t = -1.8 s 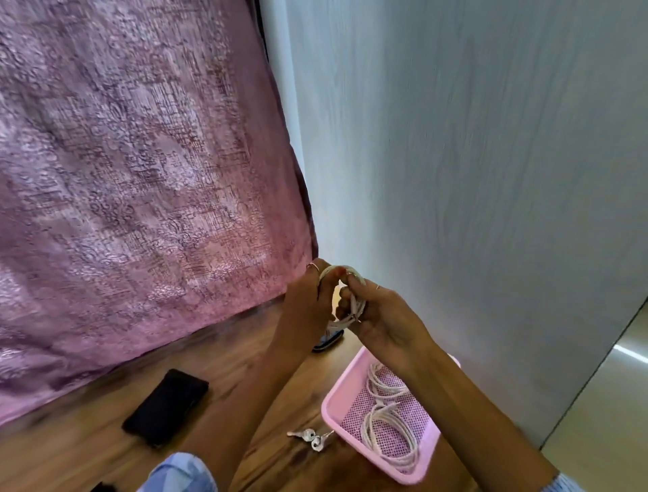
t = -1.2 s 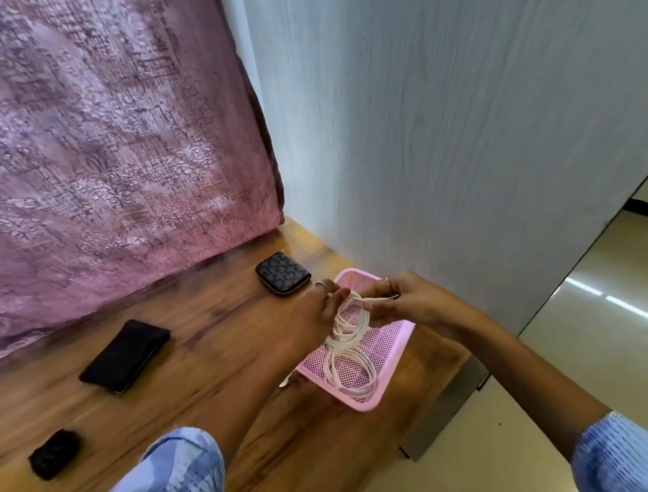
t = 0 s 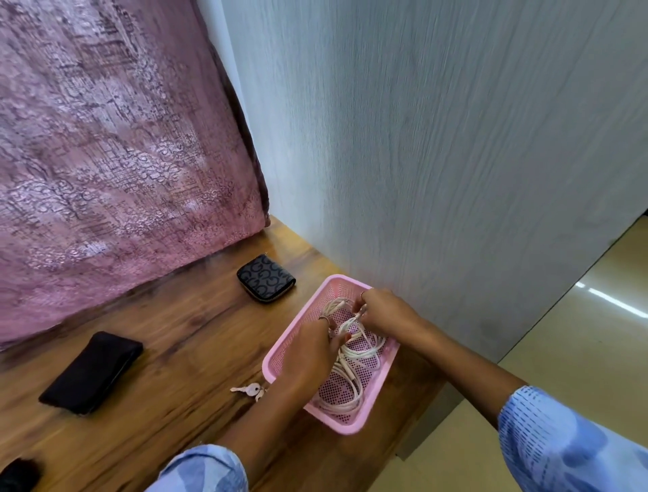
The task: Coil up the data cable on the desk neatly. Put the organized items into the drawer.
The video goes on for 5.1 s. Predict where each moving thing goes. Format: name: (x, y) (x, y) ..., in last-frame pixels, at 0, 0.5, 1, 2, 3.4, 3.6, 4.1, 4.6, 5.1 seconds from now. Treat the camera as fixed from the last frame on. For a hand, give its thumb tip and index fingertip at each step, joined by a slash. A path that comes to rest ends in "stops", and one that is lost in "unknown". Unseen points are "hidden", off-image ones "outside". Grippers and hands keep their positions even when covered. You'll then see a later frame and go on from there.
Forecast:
coiled white data cable: (359, 341) (345, 348) (353, 345) stops
wooden desk drawer: hidden hidden (312, 478) (312, 478) outside outside outside outside outside
left hand: (348, 329)/(341, 324) (322, 332)/(318, 306) (219, 481)/(195, 428) outside outside outside outside outside outside
right hand: (361, 316)/(351, 309) (354, 336)/(345, 318) (255, 457)/(254, 415) outside outside outside outside outside outside

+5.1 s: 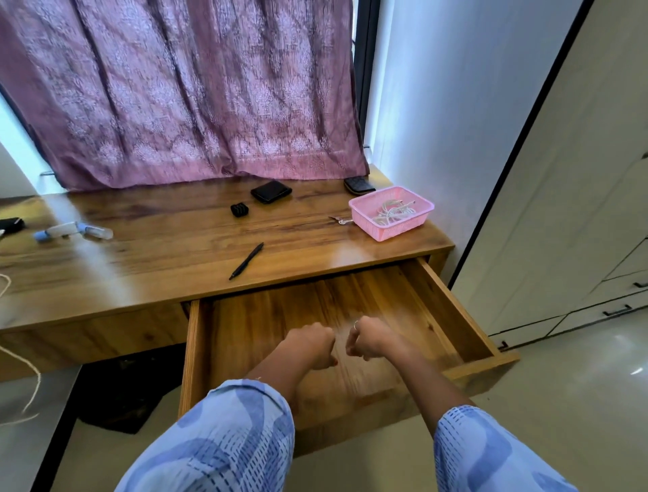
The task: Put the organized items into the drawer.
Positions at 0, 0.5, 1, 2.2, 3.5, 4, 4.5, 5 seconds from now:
coiled white data cable: (395, 212) (395, 212) (395, 212) (362, 209) (242, 315) stops
pink plastic basket: (391, 213) (391, 213) (391, 213) (353, 218) (250, 340) (253, 350) stops
black pen: (246, 261) (246, 261) (246, 261) (246, 261) (246, 261) (246, 261) (252, 249) (318, 279)
left hand: (335, 358)/(330, 349) (321, 277)/(320, 270) (325, 261)/(323, 254) (302, 254)/(296, 255) (194, 308)/(187, 295) (205, 292)/(209, 264) (206, 293)/(209, 278) (221, 280)/(232, 272)
right hand: (349, 349)/(349, 348) (351, 277)/(352, 284) (373, 243)/(377, 249) (368, 234)/(363, 234) (274, 340)/(270, 339) (261, 268)/(269, 282) (243, 266)/(248, 260) (313, 307)/(315, 277)

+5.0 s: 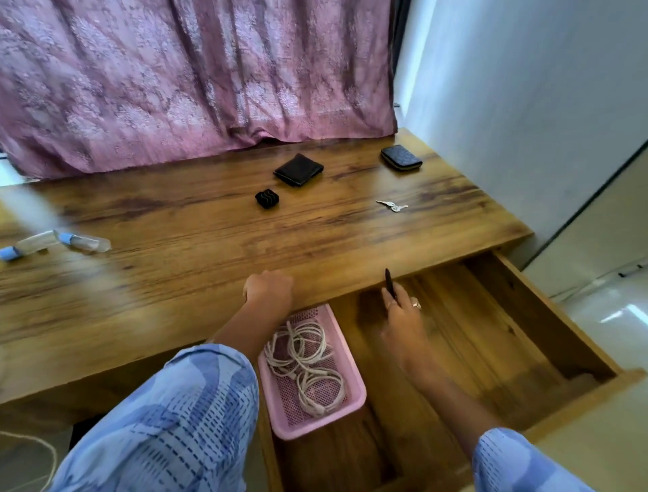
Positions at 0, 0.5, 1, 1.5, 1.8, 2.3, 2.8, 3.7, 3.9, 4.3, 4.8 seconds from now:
black pen: (391, 287) (363, 330) (365, 344) stops
bunch of silver keys: (393, 206) (393, 206) (393, 206) (393, 206) (386, 201) (394, 263) (403, 336) (392, 336) stops
left hand: (276, 301)/(283, 286) (311, 296)/(313, 288) (353, 285)/(346, 268) (371, 286)/(374, 252) (376, 285)/(374, 249) (377, 286)/(378, 241) (377, 284)/(366, 247) (392, 272)/(369, 255) (406, 252)/(375, 226) (399, 247)/(376, 205) (392, 248)/(375, 206)
right hand: (391, 324)/(387, 285) (370, 353)/(358, 328) (411, 277)/(404, 268) (409, 225)/(396, 201) (399, 208)/(385, 202) (422, 245)/(411, 242) (407, 339)/(392, 338) (413, 291)/(407, 293) (424, 223)/(421, 224) (407, 174)/(416, 158) (393, 164)/(409, 151)

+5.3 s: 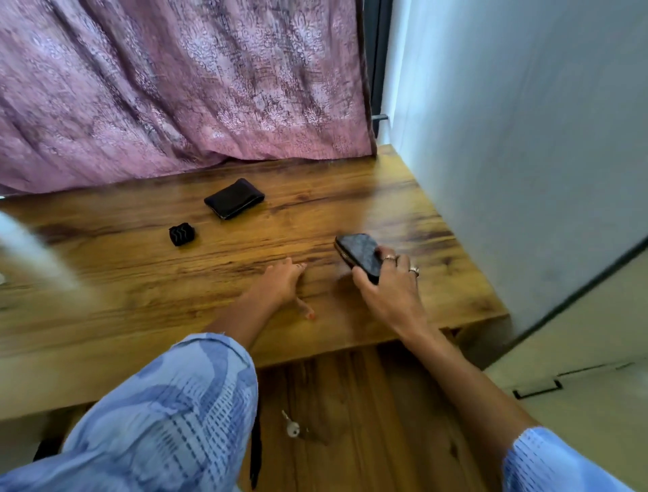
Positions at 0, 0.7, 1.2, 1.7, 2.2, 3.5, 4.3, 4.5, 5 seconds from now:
patterned dark zip wallet: (361, 256) (359, 404) (336, 418) (347, 419) stops
plain black wallet: (234, 199) (234, 199) (234, 199) (234, 199) (234, 199) (270, 252) outside outside outside
left hand: (314, 316)/(303, 260) (247, 361)/(268, 328) (249, 371)/(257, 334) (217, 339)/(205, 306) (214, 329)/(222, 258) (206, 328)/(216, 299) (217, 381)/(219, 340) stops
right hand: (355, 267)/(379, 249) (346, 434)/(363, 393) (318, 414)/(343, 376) (255, 303)/(269, 280) (218, 228)/(241, 189) (249, 271)/(271, 234) outside/(309, 478) outside/(304, 476) outside/(313, 476)

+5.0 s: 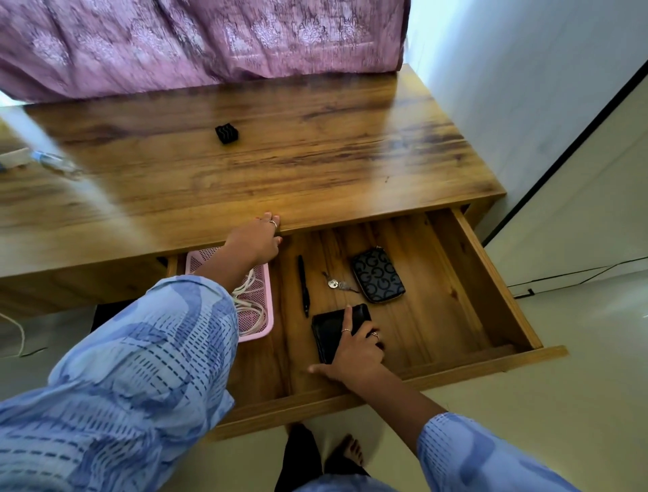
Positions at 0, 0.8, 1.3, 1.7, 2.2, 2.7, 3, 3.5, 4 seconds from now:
small black hair clip: (227, 133) (227, 133) (227, 133) (223, 136) (315, 192) (397, 317) (398, 329) (404, 328) (404, 328)
left hand: (278, 236)/(275, 212) (248, 226)/(234, 173) (248, 229)/(235, 169) (248, 230)/(236, 170) (255, 226)/(255, 192) (281, 244)/(266, 215) (285, 255)/(268, 222) (289, 261)/(277, 224) (160, 244)/(148, 227)
right hand: (310, 367)/(354, 305) (247, 173)/(261, 157) (228, 150)/(220, 126) (229, 131)/(225, 129) (315, 188)/(317, 186) (402, 320)/(393, 315) (405, 339)/(394, 317) (364, 268)/(365, 261) (216, 225)/(225, 223)

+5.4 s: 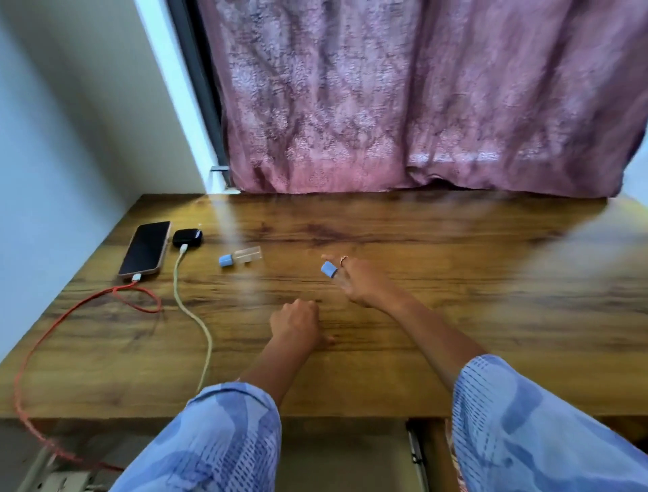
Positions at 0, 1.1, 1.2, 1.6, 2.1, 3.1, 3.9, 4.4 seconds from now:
small clear bottle with blue cap: (336, 275) outside outside outside outside hidden hidden hidden
small clear bottle with blue cap: (241, 257) (241, 257) (241, 257) (241, 257) (241, 257) (241, 257) (240, 262) (342, 264)
left hand: (334, 337)/(314, 317) (584, 412)/(562, 381) (581, 412)/(566, 389) (583, 416)/(583, 389) (581, 413)/(584, 390) (315, 347)/(298, 324) (299, 326)/(288, 293) (326, 335)/(294, 301)
right hand: (340, 276)/(324, 255) outside outside outside outside (353, 295)/(340, 286) (245, 260)/(238, 254) (336, 271)/(341, 252)

